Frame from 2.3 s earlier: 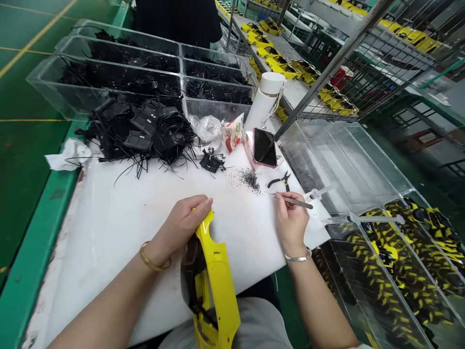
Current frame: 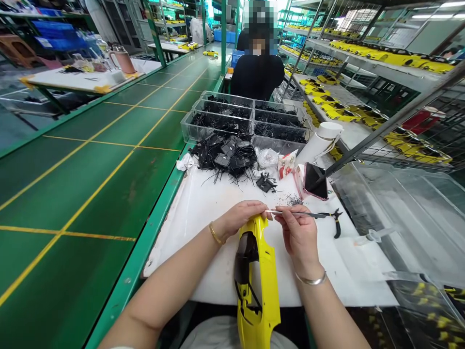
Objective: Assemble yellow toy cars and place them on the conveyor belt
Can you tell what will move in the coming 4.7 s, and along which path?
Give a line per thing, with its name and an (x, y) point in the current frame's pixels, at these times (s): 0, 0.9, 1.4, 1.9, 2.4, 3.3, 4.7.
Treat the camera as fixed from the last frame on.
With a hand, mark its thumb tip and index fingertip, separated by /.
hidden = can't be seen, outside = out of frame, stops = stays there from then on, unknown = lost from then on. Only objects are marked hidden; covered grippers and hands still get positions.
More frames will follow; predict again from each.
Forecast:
yellow toy car body: (257, 281) (256, 280) (256, 279) (258, 292) (261, 294) (261, 299) (264, 298)
metal tweezers: (298, 213) (303, 239) (303, 239) (326, 252) (320, 291) (319, 293) (335, 259)
left hand: (269, 206)/(265, 217) (271, 207)/(269, 216) (270, 207)/(268, 217) (274, 220)/(269, 221) (273, 219)/(271, 221) (273, 264)/(270, 247) (257, 204)/(274, 206)
right hand: (284, 210)/(291, 210) (279, 229)/(285, 228) (279, 228)/(284, 228) (299, 242)/(310, 246) (294, 275)/(302, 281) (292, 276)/(300, 285) (275, 299)/(261, 284)

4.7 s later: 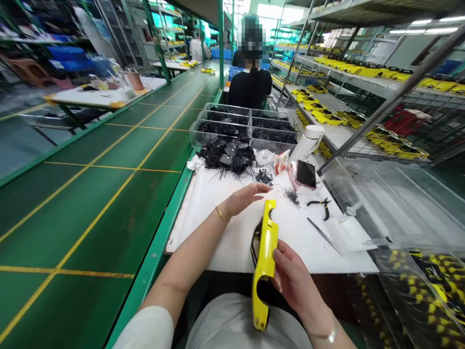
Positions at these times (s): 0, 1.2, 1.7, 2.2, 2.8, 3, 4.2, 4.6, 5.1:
yellow toy car body: (265, 262) (263, 247) (263, 247) (263, 247) (265, 248) (266, 248) (267, 249) (267, 249) (261, 248)
clear glue syringe: (376, 242) (376, 240) (392, 250) (287, 237) (282, 238) (282, 239) (290, 255) (289, 253) (429, 238)
right hand: (272, 248)/(262, 245) (383, 240)/(384, 232) (409, 242)/(412, 233) (300, 234)/(282, 238) (292, 234)/(275, 235) (292, 239)/(277, 239) (301, 254)/(284, 254) (298, 251)/(283, 253) outside/(451, 240)

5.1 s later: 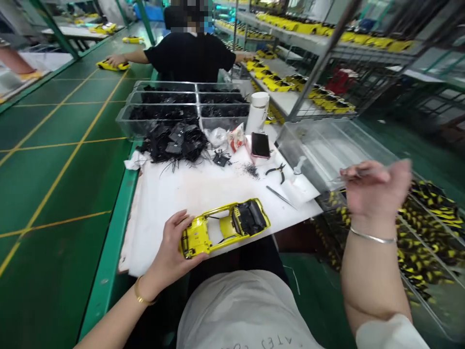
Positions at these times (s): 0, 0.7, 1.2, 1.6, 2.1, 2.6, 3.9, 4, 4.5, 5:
clear glue syringe: (350, 176) (322, 181) stops
black plastic roof liner with thin prongs: hidden hidden hidden hidden hidden hidden (180, 155) (201, 194) (219, 224) (220, 215)
left hand: (205, 249)/(195, 217) (194, 175)/(193, 171) (194, 131)/(191, 129) (198, 129)/(194, 127) (192, 129)/(187, 127) (194, 129)/(190, 125) (171, 158)/(176, 141) (184, 190)/(195, 169) (216, 223)/(220, 211) (217, 224)/(216, 209)
right hand: (398, 165)/(363, 174) (281, 215)/(284, 210) (275, 209)/(273, 209) (276, 208)/(274, 209) (275, 207)/(273, 208) (274, 208)/(273, 209) (278, 206)/(276, 206) (272, 209)/(268, 209) (229, 226)/(223, 218) (237, 231)/(231, 218)

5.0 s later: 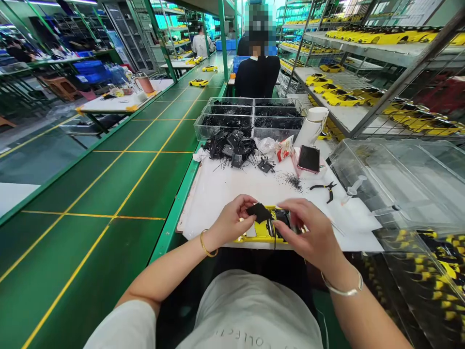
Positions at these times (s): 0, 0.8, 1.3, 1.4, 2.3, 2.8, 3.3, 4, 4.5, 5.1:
yellow toy car body: (269, 226) (269, 226) (269, 226) (269, 226) (267, 226) (266, 225) (265, 225) (268, 225) (259, 226) (262, 226)
black plastic roof liner with thin prongs: (260, 212) (265, 221) (270, 228) (274, 230) (262, 224) (265, 225) (264, 225) (270, 226) (263, 226) (279, 228)
yellow and black car panel: hidden hidden hidden hidden hidden hidden hidden hidden outside (405, 309)
left hand: (256, 219)/(257, 206) (259, 232)/(258, 208) (264, 247)/(275, 245) (261, 243)/(273, 240) (259, 235)/(259, 233) (262, 233)/(261, 230) (257, 235)/(263, 235) (240, 247)/(267, 240) (238, 239)/(265, 243) (278, 282)/(297, 266)
right hand: (275, 227)/(272, 214) (271, 219)/(265, 213) (271, 224)/(263, 220) (273, 224)/(265, 220) (299, 220)/(297, 215) (298, 220)/(297, 215) (298, 221)/(295, 217) (299, 223)/(295, 218) outside (366, 294)/(393, 270)

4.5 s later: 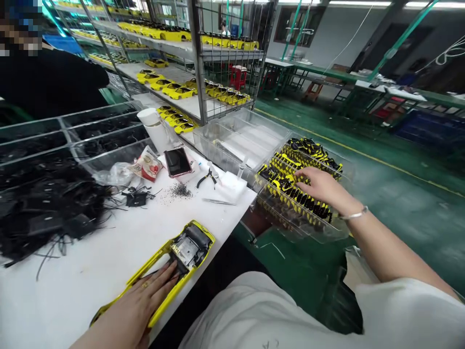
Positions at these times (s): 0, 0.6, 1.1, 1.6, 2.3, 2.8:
yellow toy car body: (160, 276) (152, 286) (152, 286) (164, 265) (167, 265) (169, 265)
black plastic roof liner with thin prongs: (167, 269) (162, 278) hidden hidden hidden hidden
yellow and black car panel: (302, 178) (257, 253) outside (114, 326) (118, 328) (119, 334)
left hand: (143, 323)/(181, 281) (184, 347)/(200, 292) outside (81, 334)/(114, 322) (83, 343)/(116, 331) (93, 341)/(117, 335)
right hand: (293, 186)/(289, 178) (244, 259)/(239, 235) (111, 348)/outside (129, 318)/(108, 316) (135, 322)/(102, 325) (135, 322)/(104, 330)

